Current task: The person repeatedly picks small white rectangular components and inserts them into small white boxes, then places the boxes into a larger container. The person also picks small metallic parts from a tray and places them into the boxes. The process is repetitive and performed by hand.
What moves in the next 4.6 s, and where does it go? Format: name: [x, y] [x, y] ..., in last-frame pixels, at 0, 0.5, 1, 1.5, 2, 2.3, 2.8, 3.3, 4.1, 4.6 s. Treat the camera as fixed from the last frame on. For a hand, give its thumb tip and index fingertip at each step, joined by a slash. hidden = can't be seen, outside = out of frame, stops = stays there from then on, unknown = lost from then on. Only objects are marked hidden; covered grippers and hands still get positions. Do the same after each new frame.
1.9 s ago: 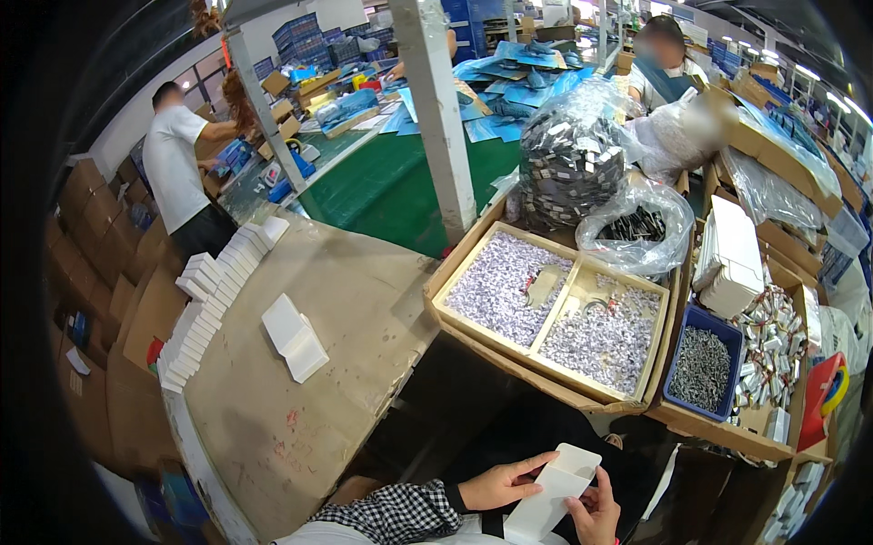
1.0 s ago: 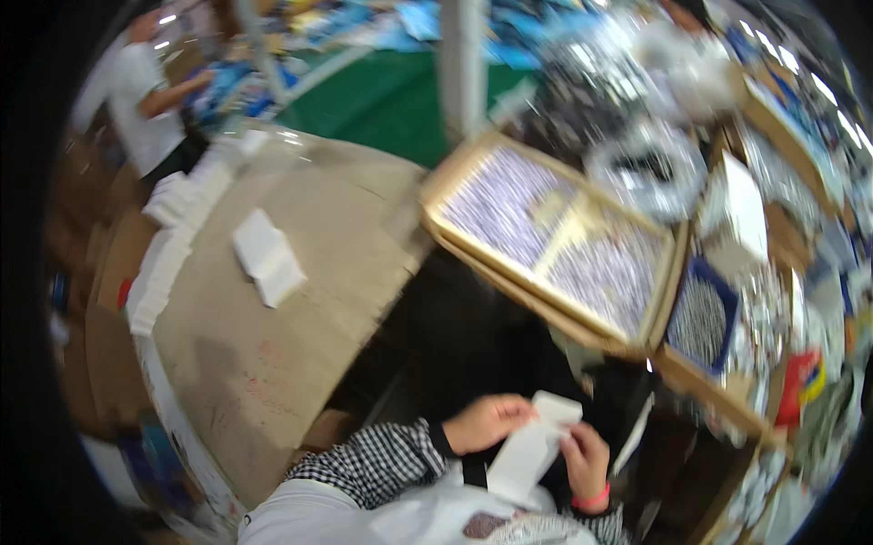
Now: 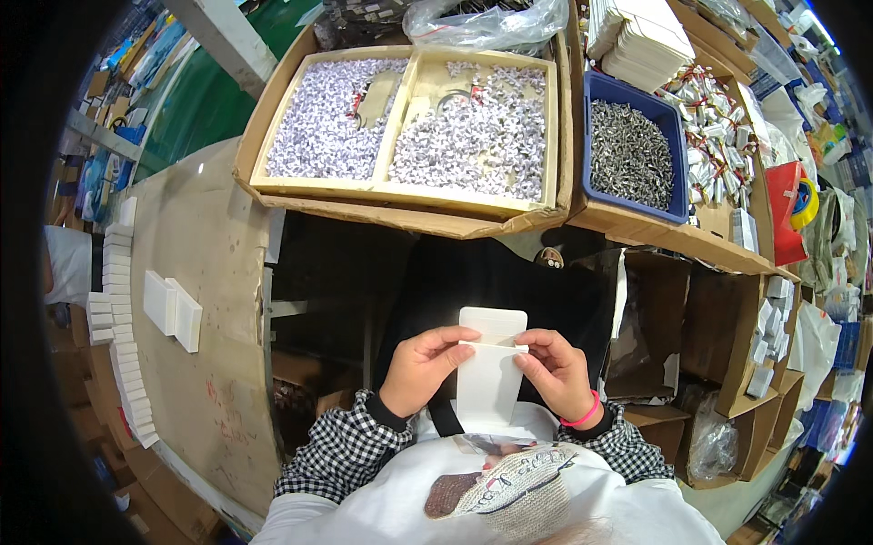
small white cardboard box: [490, 375] [490, 377] [490, 388] [507, 385] [511, 340] [516, 347] [513, 346] [489, 363] [488, 378] [490, 392]
left hand: [467, 353]/[474, 338] [468, 354]/[471, 320] [475, 365]/[472, 353] [506, 362]/[500, 317] [517, 363]/[500, 298] [515, 373]/[504, 307] [519, 371]/[501, 305] [486, 348]/[482, 315] [497, 377]/[472, 314] [487, 382]/[481, 349]
right hand: [515, 364]/[518, 343] [519, 364]/[517, 325] [526, 371]/[519, 353] [531, 366]/[527, 337] [528, 332]/[524, 302] [535, 333]/[533, 310] [529, 339]/[528, 316] [510, 341]/[511, 310] [527, 349]/[516, 334] [514, 379]/[515, 356]

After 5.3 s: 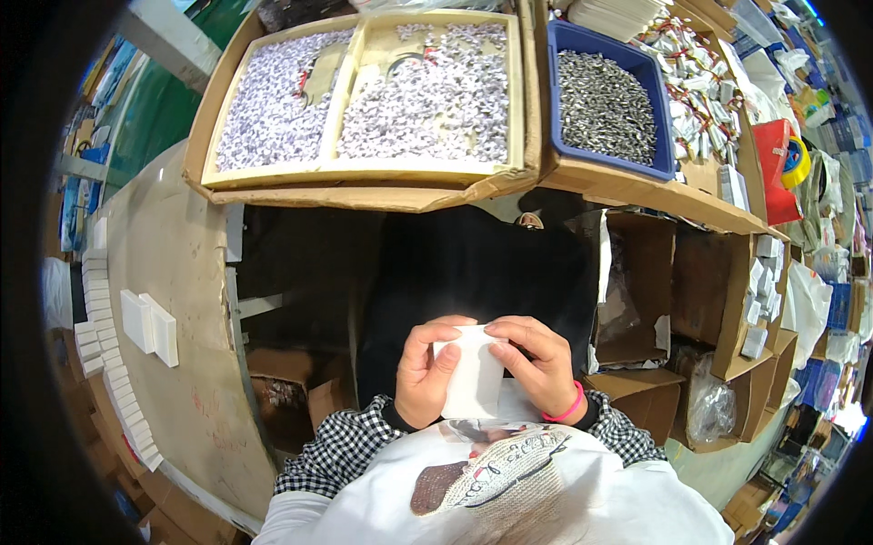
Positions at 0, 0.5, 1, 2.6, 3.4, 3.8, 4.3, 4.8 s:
small white cardboard box: [471, 371] [470, 372] [446, 349] [455, 357] [462, 355] [458, 361] [460, 350] [461, 352]
left hand: [457, 353]/[458, 334] [444, 340]/[444, 323] [421, 312]/[421, 294] [439, 325]/[436, 301] [461, 339]/[455, 314] [459, 349]/[451, 319] [458, 353]/[451, 304] [451, 358]/[456, 323]
right hand: [494, 349]/[490, 331] [484, 344]/[476, 325] [786, 217]/[785, 215] [782, 218]/[773, 213] [524, 308]/[509, 301] [484, 336]/[485, 298] [476, 330]/[481, 296] [466, 333]/[472, 302]

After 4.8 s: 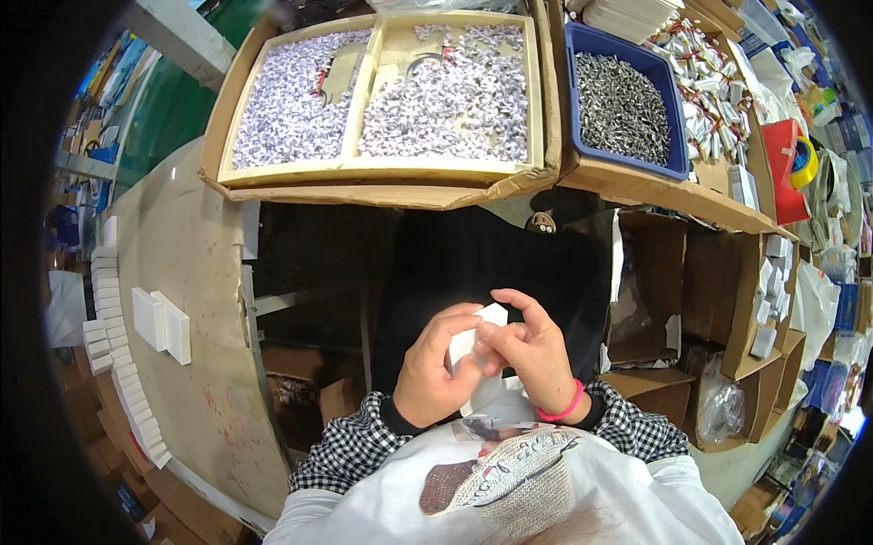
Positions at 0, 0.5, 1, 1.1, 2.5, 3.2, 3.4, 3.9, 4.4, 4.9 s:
small white cardboard box: [479, 349] [475, 365] [538, 348] [506, 330] [510, 331] [498, 317] [486, 313] [479, 312] stops
left hand: [469, 355]/[475, 320] [471, 349]/[456, 317] [497, 369]/[531, 302] [502, 371]/[511, 297] [509, 360]/[532, 324] [498, 345]/[518, 308] [487, 340]/[506, 302] [477, 339]/[501, 300] stops
right hand: [484, 330]/[490, 300] [480, 366]/[478, 329] [555, 326]/[538, 304] [671, 258]/[657, 245] [765, 189]/[759, 165] [713, 134]/[713, 138] [704, 137]/[708, 141] [710, 141]/[710, 145] [708, 148]/[710, 144] [741, 137]/[738, 126]

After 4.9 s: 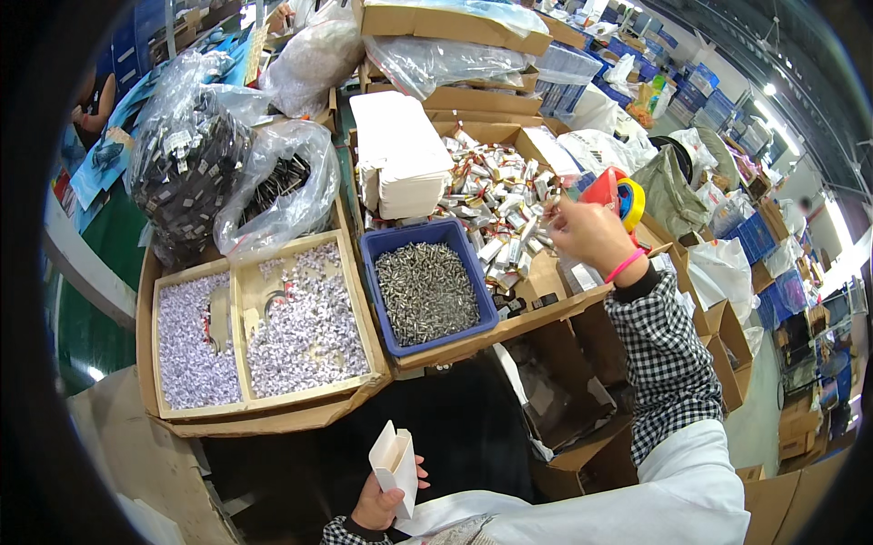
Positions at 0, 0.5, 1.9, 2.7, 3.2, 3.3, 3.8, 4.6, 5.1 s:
small white cardboard box: [396, 469] [402, 467] [410, 472] [425, 490] [389, 496] [389, 489] [367, 471] [332, 473] [337, 485]
small silvery-grey packet: hidden hidden [554, 253] [414, 472] [365, 481] [361, 488] [363, 456] [327, 465] [336, 489]
left hand: [401, 490]/[409, 452] [409, 486]/[415, 451] [402, 496]/[432, 451] [404, 509]/[458, 473] [375, 514]/[418, 465] [372, 516]/[416, 465] [343, 498]/[385, 447] [308, 505]/[347, 443] [323, 533]/[348, 453]
right hand: [555, 231]/[550, 221] [520, 303]/[508, 298] [552, 246]/[543, 234] [439, 469]/[413, 465] [371, 484]/[349, 466] [368, 482]/[347, 456] [348, 440]/[333, 420] [296, 172]/[306, 158] [310, 252]/[307, 244]

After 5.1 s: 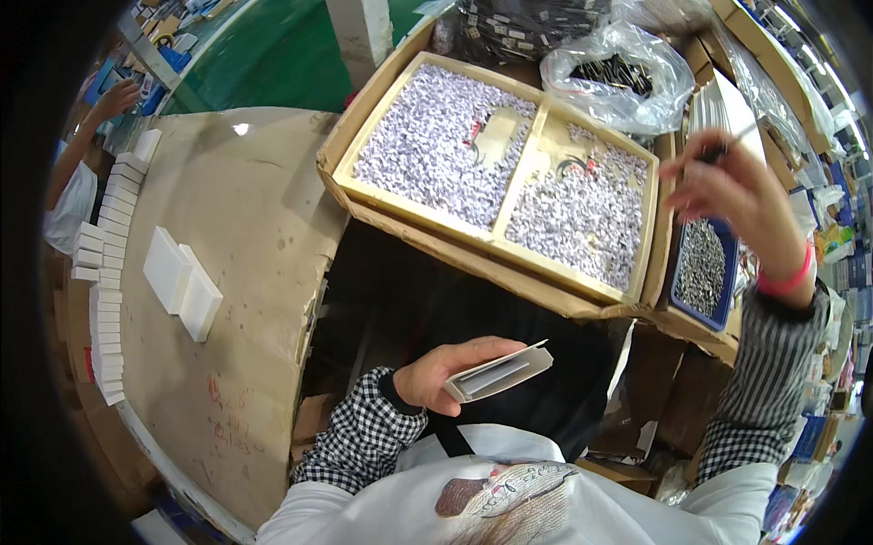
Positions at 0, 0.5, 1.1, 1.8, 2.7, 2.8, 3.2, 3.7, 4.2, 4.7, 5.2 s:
small white cardboard box: [499, 373] [508, 429] [510, 429] [519, 389] [518, 380] [520, 375] [535, 383] [505, 367] [501, 353] [486, 353] [473, 348]
small black screwdriver: [723, 146] [653, 413] [541, 462] hidden hidden hidden hidden hidden hidden hidden hidden
left hand: [449, 416]/[522, 346] [467, 478]/[536, 398] [492, 468]/[544, 395] [510, 438]/[533, 360] [493, 408]/[540, 347] [496, 404]/[542, 344] [509, 406]/[560, 358] [466, 396]/[527, 335] [466, 372]/[526, 337] [447, 378]/[509, 333] [436, 377]/[493, 318]
right hand: [689, 170]/[681, 159] [611, 434]/[627, 406] [549, 467]/[567, 443] [547, 420]/[556, 412] [696, 261]/[698, 254] [701, 266]/[703, 259] [600, 374]/[599, 363] [561, 189]/[558, 178] [568, 180]/[576, 178] [521, 150]/[519, 141] [495, 162]/[502, 163]

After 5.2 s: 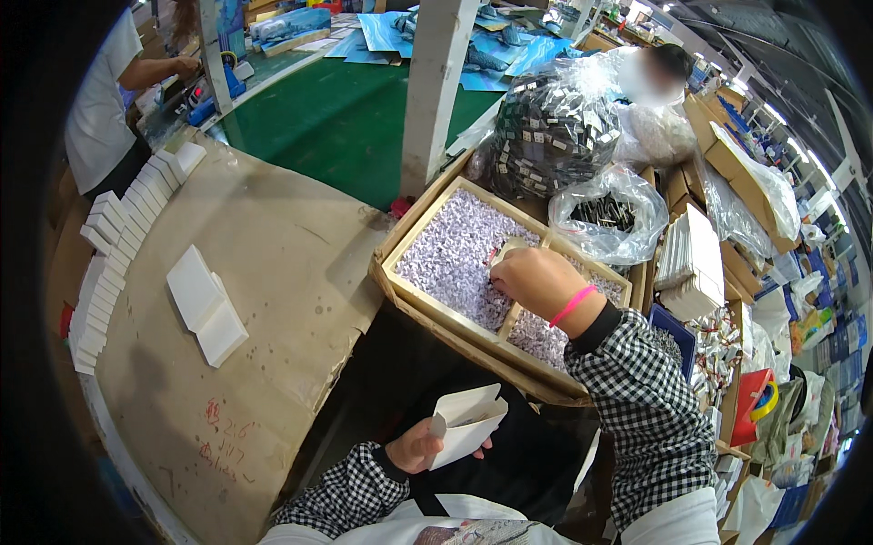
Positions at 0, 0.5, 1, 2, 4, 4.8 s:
small white cardboard box: [465, 425] [464, 418] [496, 454] [509, 498] [476, 494] [484, 497]
left hand: [436, 442]/[482, 404] [437, 437]/[483, 399] [469, 474]/[518, 437] [479, 504]/[495, 492] [475, 474]/[479, 461] [478, 473]/[494, 472]
right hand: [501, 279]/[506, 280] [501, 394]/[493, 384] [542, 452]/[555, 430] [514, 521]/[537, 507] [501, 485]/[493, 468] [508, 485]/[505, 476]

